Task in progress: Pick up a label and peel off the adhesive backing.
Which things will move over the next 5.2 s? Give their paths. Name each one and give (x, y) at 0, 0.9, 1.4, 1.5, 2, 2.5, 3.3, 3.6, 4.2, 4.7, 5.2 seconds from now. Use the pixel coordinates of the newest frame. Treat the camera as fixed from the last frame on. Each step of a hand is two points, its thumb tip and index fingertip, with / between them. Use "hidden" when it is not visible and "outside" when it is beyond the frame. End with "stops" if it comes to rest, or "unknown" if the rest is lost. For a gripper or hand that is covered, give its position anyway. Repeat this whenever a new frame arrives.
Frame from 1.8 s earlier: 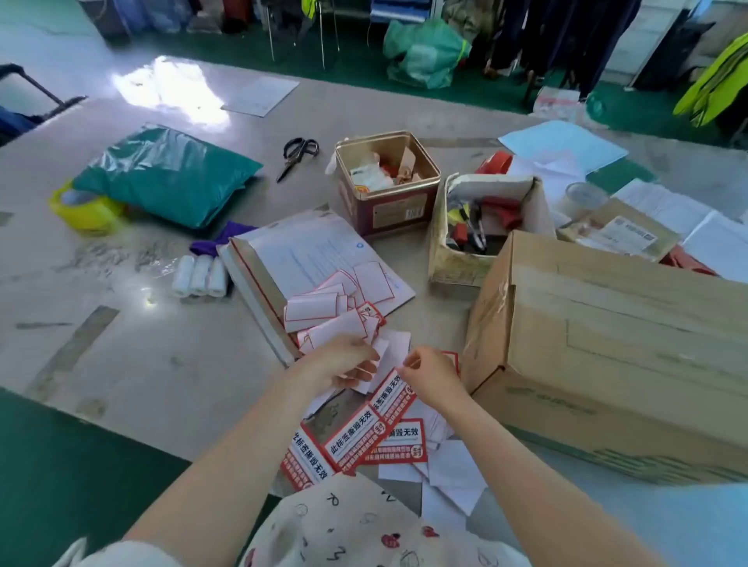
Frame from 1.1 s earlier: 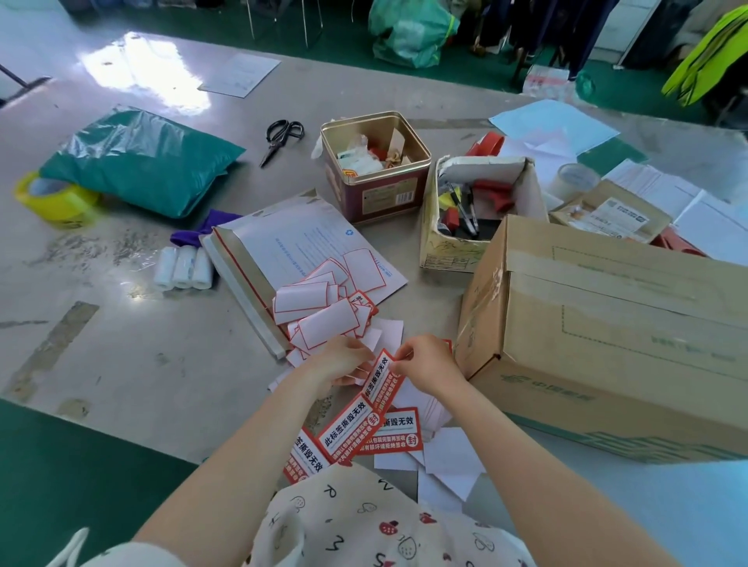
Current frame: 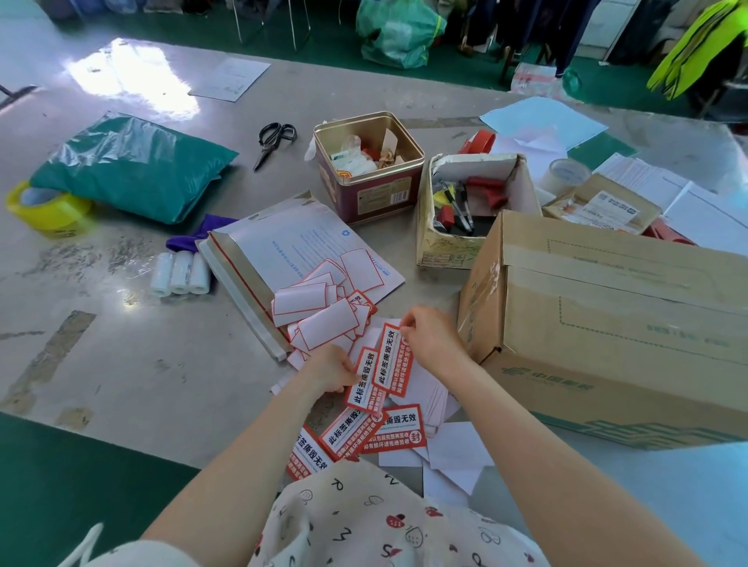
red and white seal label: (393, 360) (487, 233) (638, 253) (649, 258) (653, 261) (669, 267) (681, 251) (691, 249) (689, 249) (690, 254) (693, 279)
left hand: (363, 375)/(355, 378) (446, 222)/(460, 226) (604, 220)/(606, 218) (615, 226)/(614, 225) (604, 241)/(602, 237) (636, 252)/(640, 240) (674, 250)/(678, 228) (683, 245)/(684, 223) (686, 243)/(677, 220) (691, 247)/(674, 229) (713, 253)/(680, 233)
right hand: (400, 322)/(402, 329) (536, 218)/(533, 218) (691, 240)/(678, 236) (701, 248)/(686, 241) (701, 242)/(693, 237) (703, 239)/(697, 227) (689, 260)/(682, 244) (695, 258)/(685, 244) (696, 256)/(689, 239) (701, 252)/(687, 249) (708, 250)/(695, 251)

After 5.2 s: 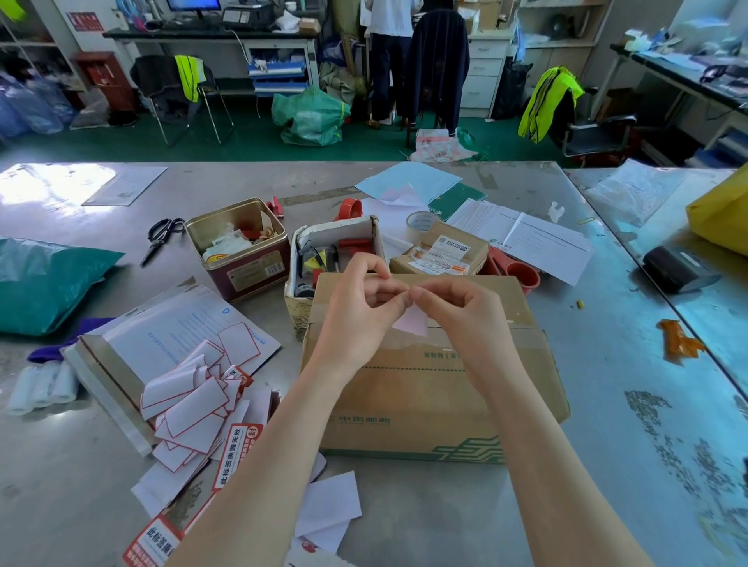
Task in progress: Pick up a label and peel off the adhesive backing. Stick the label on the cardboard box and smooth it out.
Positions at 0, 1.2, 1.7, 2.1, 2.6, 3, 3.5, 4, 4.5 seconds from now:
red and white seal label: (410, 313) (398, 307) (403, 306) (380, 274) (222, 303) (165, 356) (178, 381) (182, 349) (221, 306)
white label backing paper: hidden (388, 302) (370, 308) (325, 299) (208, 328) (158, 373) (164, 383) (172, 365) hidden
left hand: (416, 291)/(391, 280) (375, 293)/(366, 281) (350, 295)/(353, 294) (291, 287)/(291, 277) (186, 337)/(184, 314) (148, 399)/(147, 380) (154, 413)/(154, 397) (155, 369)/(158, 359) (188, 276)/(194, 279)
right hand: (414, 289)/(407, 291) (414, 306)/(404, 291) (429, 279)/(425, 275) (395, 279)/(395, 242) (230, 299)/(229, 261) (164, 348)/(165, 319) (183, 364)/(176, 346) (189, 334)/(183, 314) (223, 285)/(211, 263)

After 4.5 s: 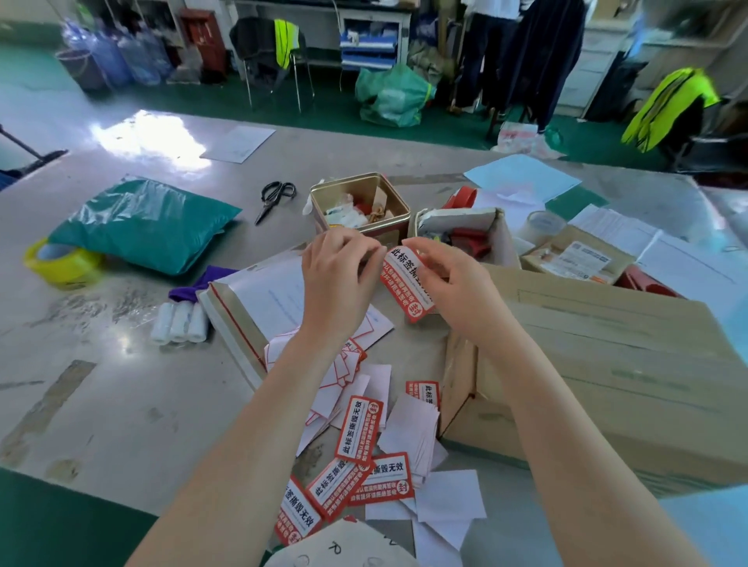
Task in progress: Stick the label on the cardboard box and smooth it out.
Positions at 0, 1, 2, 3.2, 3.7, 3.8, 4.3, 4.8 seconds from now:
red and white seal label: (407, 282) (516, 292) (491, 309) (492, 319) (495, 322) (496, 323) (500, 324) (503, 323)
left hand: (381, 246)/(377, 250) (505, 260)/(485, 260) (462, 294)/(473, 305) (460, 303)/(465, 315) (464, 309)/(470, 324) (466, 308)/(469, 324) (477, 316)/(479, 289) (539, 357)/(518, 312)
right hand: (419, 261)/(404, 237) (539, 283)/(536, 247) (546, 289)/(530, 320) (535, 302)/(530, 313) (533, 306)/(529, 318) (534, 306)/(528, 318) (534, 309)/(530, 322) (562, 315)/(555, 318)

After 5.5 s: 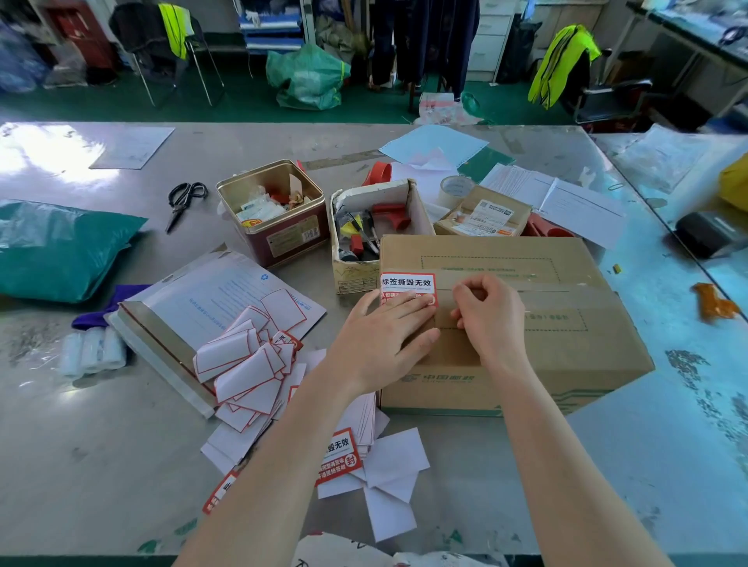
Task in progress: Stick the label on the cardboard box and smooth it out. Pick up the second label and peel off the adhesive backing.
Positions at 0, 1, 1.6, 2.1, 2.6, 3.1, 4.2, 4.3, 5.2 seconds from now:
red and white seal label: hidden (285, 420) (285, 408) (276, 346) (363, 278) (477, 246) (461, 239) (459, 240) (405, 270)
red and white seal label: hidden hidden hidden hidden hidden hidden (454, 272) (452, 277) (347, 297)
left hand: (435, 324)/(437, 300) (267, 398)/(275, 397) (286, 403)/(290, 401) (278, 341)/(277, 334) (347, 268)/(354, 256) (427, 255)/(426, 241) (411, 239)/(416, 232) (410, 241)/(417, 238) (320, 290)/(308, 284)
right hand: (463, 283)/(456, 287) (304, 388)/(306, 395) (304, 399)/(309, 402) (301, 324)/(311, 309) (386, 253)/(391, 252) (501, 233)/(506, 235) (485, 240)/(488, 240) (483, 243)/(487, 241) (440, 262)/(442, 257)

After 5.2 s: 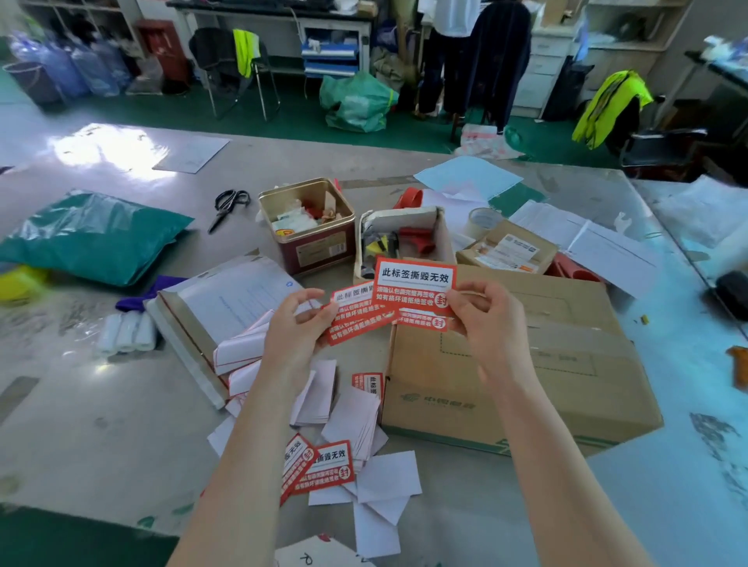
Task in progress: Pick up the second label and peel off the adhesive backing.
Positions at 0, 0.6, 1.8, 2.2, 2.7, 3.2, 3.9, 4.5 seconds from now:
red and white seal label: (414, 293) (309, 334) (455, 285) (484, 286) (467, 281) (459, 281) (463, 281) (466, 283)
red and white seal label: (358, 312) (323, 419) (329, 424) stops
left hand: (335, 303)/(325, 295) (293, 415)/(299, 409) (410, 272)/(416, 271) (448, 289)/(457, 263) (454, 282)/(458, 249) (458, 280)/(461, 245) (466, 277)/(467, 245) (475, 286)/(478, 255)
right hand: (452, 291)/(454, 286) (343, 330)/(334, 319) (481, 285)/(483, 274) (505, 288)/(501, 273) (465, 289)/(459, 277) (469, 283)/(461, 276) (474, 284)/(464, 279) (478, 282)/(470, 288)

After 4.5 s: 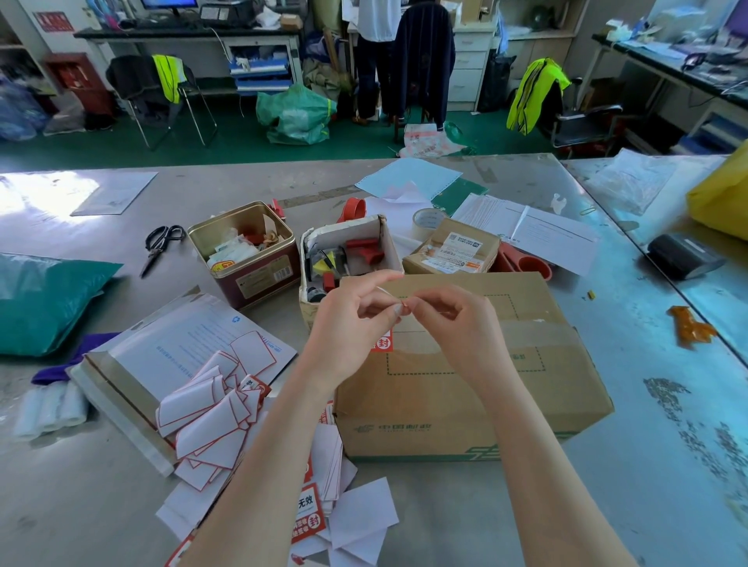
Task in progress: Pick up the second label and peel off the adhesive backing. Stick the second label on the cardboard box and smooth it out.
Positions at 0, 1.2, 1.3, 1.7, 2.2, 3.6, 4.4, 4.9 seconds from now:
red and white seal label: (397, 302) (399, 311) (393, 311) (328, 296) (247, 302) (238, 317) (331, 293) (384, 307)
white label backing paper: hidden (375, 310) (366, 312) (292, 302) (229, 327) hidden hidden hidden
left hand: (406, 304)/(406, 270) (359, 306)/(364, 301) (346, 305)/(352, 299) (277, 299)/(282, 288) (198, 334)/(199, 323) (221, 291)/(230, 295) (290, 290)/(303, 290) (343, 293)/(353, 305)
right hand: (410, 298)/(402, 305) (415, 284)/(400, 296) (410, 282)/(396, 295) (357, 283)/(337, 270) (266, 293)/(259, 281) (243, 300)/(227, 303) (383, 278)/(370, 286) (425, 297)/(417, 304)

